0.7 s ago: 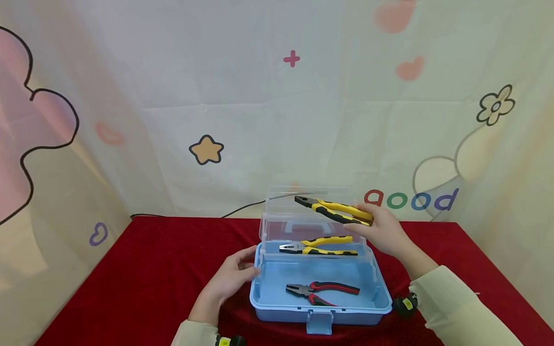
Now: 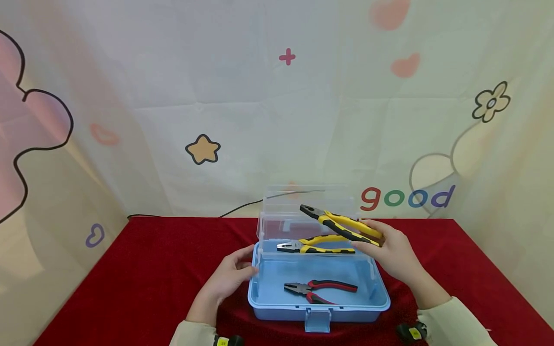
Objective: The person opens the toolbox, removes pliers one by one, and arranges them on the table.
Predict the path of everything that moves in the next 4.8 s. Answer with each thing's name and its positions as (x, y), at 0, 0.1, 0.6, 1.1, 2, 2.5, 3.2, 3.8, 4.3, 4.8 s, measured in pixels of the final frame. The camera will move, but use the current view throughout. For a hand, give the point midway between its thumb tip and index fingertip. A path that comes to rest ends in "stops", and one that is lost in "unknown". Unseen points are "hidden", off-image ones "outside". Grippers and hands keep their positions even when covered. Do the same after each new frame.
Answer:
yellow and black pliers: (338, 224) (341, 225) (352, 230) (365, 228) (389, 227) (405, 234) (411, 246) (416, 254) (417, 257) (419, 261)
right hand: (354, 227) (356, 229) (367, 237) (378, 236) (399, 236) (413, 242) (418, 253) (422, 259) (423, 262) (424, 264)

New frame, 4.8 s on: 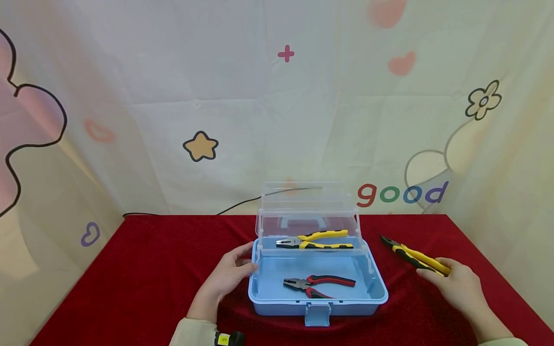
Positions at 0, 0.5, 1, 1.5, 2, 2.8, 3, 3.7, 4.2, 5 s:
yellow and black pliers: (414, 256) (410, 258) (404, 261) (401, 263) stops
right hand: (419, 258) (415, 264) (407, 274) (403, 281) (402, 283) (405, 284) (405, 284) (400, 266) (396, 258) (387, 252)

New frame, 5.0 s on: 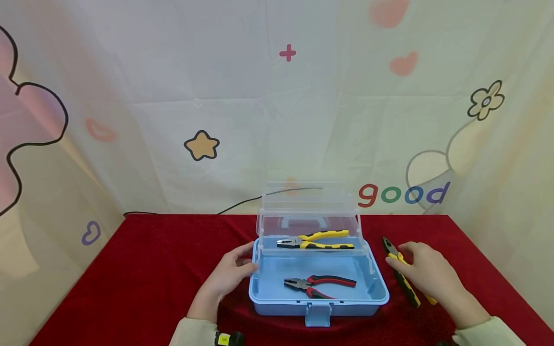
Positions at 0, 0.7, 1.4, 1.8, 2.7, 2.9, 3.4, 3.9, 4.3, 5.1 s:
right hand: (388, 252) (380, 248) (371, 241) (364, 239) (350, 234) (345, 233) (339, 235) (336, 237) (333, 237) (330, 239)

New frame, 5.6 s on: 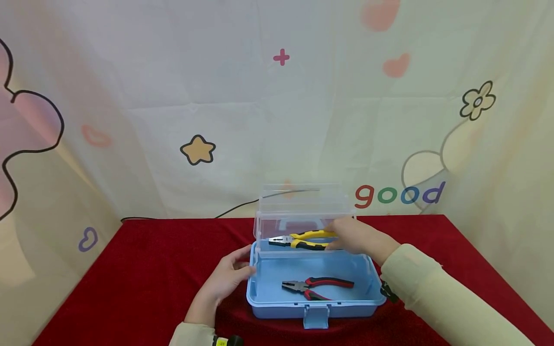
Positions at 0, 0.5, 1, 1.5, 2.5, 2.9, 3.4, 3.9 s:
yellow and black pliers: (306, 240) (306, 240) (308, 238) (310, 244) (314, 242) (316, 243) (321, 244) (323, 245)
right hand: (324, 238) (325, 238) (325, 237) (329, 249) (330, 244) (333, 245) (338, 243) (338, 245)

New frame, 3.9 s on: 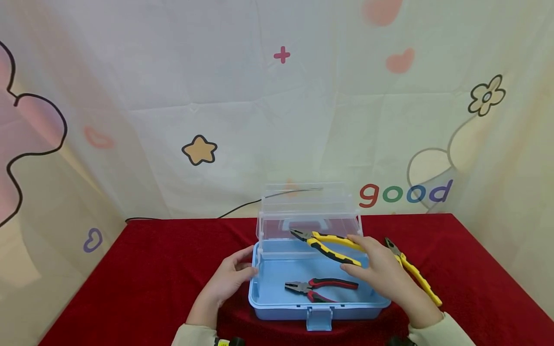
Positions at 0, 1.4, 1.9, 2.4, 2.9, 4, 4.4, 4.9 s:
yellow and black pliers: (326, 246) (350, 245) (361, 243) (375, 245) (385, 245) (412, 251) (419, 252) (424, 252)
right hand: (342, 245) (366, 247) (374, 246) (387, 247) (396, 249) (421, 256) (428, 257) (432, 256)

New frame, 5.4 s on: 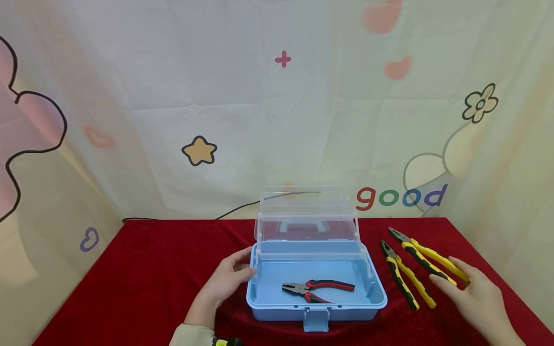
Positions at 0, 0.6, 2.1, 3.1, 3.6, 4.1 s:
yellow and black pliers: (426, 256) (431, 257) (428, 258) (422, 264) stops
right hand: (433, 259) (437, 259) (431, 257) (427, 271) (425, 278) (425, 279)

